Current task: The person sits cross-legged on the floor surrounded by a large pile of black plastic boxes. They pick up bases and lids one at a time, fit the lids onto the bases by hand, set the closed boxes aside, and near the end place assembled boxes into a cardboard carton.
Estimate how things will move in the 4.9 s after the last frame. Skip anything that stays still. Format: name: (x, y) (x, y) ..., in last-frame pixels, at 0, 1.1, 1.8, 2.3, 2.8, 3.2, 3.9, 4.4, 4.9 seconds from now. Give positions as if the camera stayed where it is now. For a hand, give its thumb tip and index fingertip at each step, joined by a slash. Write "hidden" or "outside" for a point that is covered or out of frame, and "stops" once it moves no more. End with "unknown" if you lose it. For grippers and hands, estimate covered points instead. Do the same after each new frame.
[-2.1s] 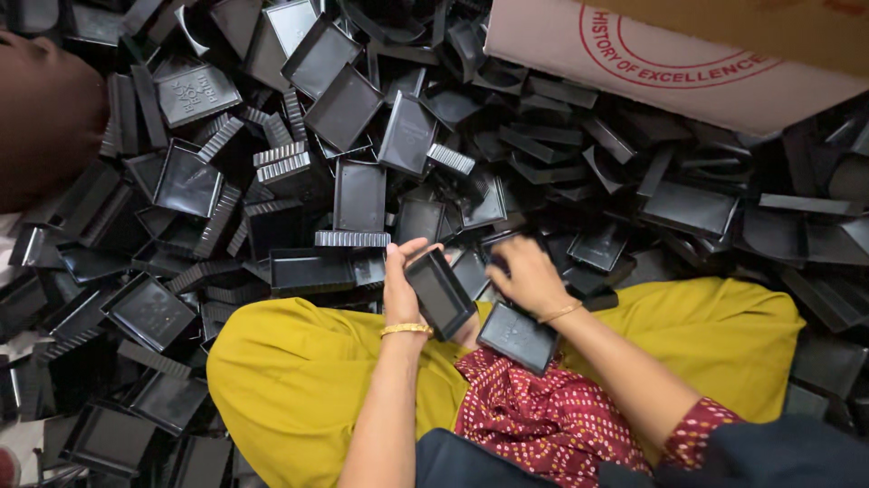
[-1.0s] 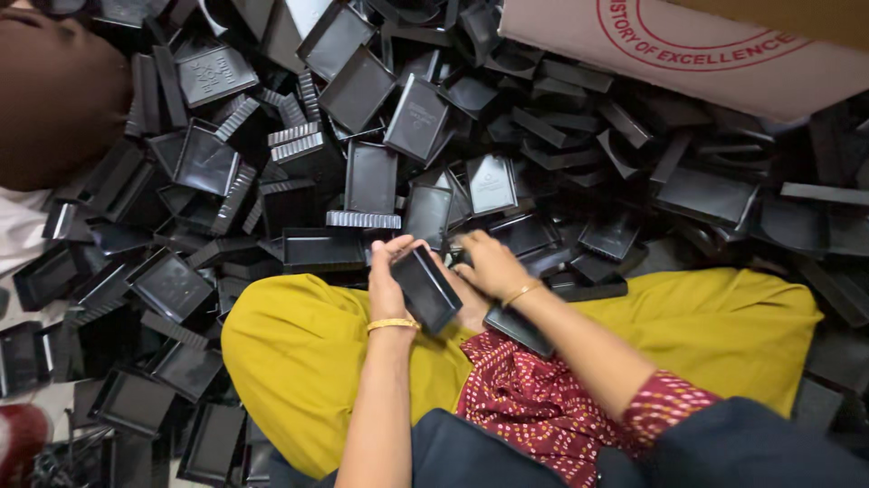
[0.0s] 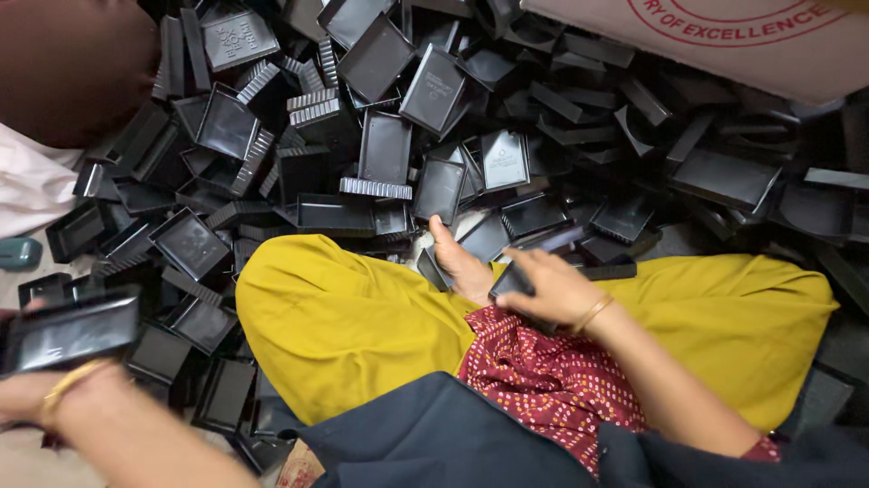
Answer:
black plastic box base: hidden (463, 254) (483, 265) (481, 275) hidden hidden hidden hidden hidden
embossed black plastic lid: (521, 293) (508, 281) (508, 281) (508, 281) (508, 281) (520, 291) (503, 257) (501, 262) hidden
ribbed black plastic lid: hidden (554, 245) (501, 275) (491, 263) hidden hidden hidden hidden hidden
black plastic box base: (483, 239) (483, 239) (483, 239) (483, 239) (494, 237) (473, 249) (478, 268) (487, 280) hidden
right hand: (500, 300)/(505, 243) (554, 237)/(552, 216) (489, 292)/(504, 245) (499, 289)/(510, 258) (516, 293)/(523, 235) (538, 316)/(548, 269) (498, 308)/(515, 247) (517, 294)/(507, 276) (713, 40)/(675, 64)

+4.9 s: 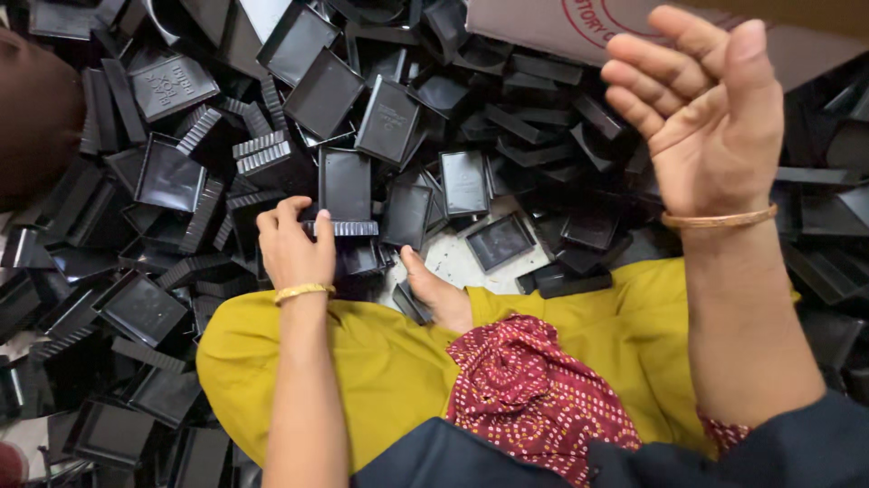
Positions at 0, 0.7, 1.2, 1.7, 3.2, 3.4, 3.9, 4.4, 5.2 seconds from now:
black plastic box base: (310, 249) (410, 257) (437, 280) (433, 292) hidden hidden hidden hidden hidden
black plastic box lid: (345, 184) (467, 225) (455, 272) (446, 287) hidden hidden hidden hidden hidden
embossed black plastic box half: (387, 121) (387, 121) (387, 121) (387, 121) (451, 215) (482, 201) (665, 352) (633, 336) (466, 218)
black plastic box lid: hidden hidden hidden hidden hidden hidden (630, 275) (650, 282) (497, 249)
left hand: (336, 214)/(320, 198) (404, 254)/(395, 216) (409, 233)/(441, 227) (391, 232)/(440, 235) (425, 191)/(435, 161) (451, 170)/(461, 129) (614, 296)/(618, 244) (577, 297)/(580, 261) (453, 220)/(476, 198)
right hand: (657, 62)/(624, 87) (478, 228)/(486, 212) (454, 295)/(470, 262) (464, 318)/(460, 274) (601, 295)/(586, 275) (610, 301)/(595, 275) (644, 289)/(634, 257) (675, 290)/(653, 268) (508, 277)/(518, 228)

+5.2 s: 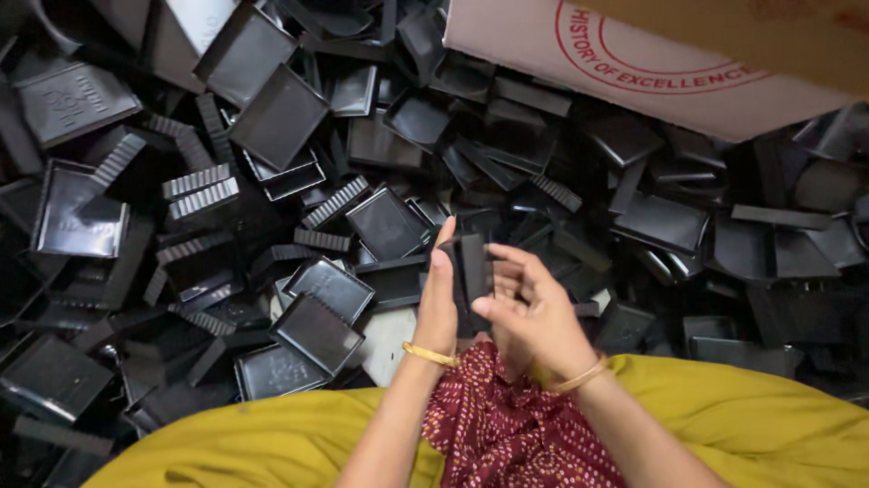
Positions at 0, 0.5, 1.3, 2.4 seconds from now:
embossed black plastic box half: (455, 285) (438, 316) hidden hidden
black plastic box lid: (474, 278) (451, 302) hidden hidden
cardboard carton with red stamp: (659, 57) (659, 57) hidden outside
left hand: (429, 251)/(451, 221) (413, 251)/(403, 274) (426, 340)/(435, 330) (535, 180)/(556, 147)
right hand: (486, 309)/(495, 254) (478, 334)/(478, 296) unknown

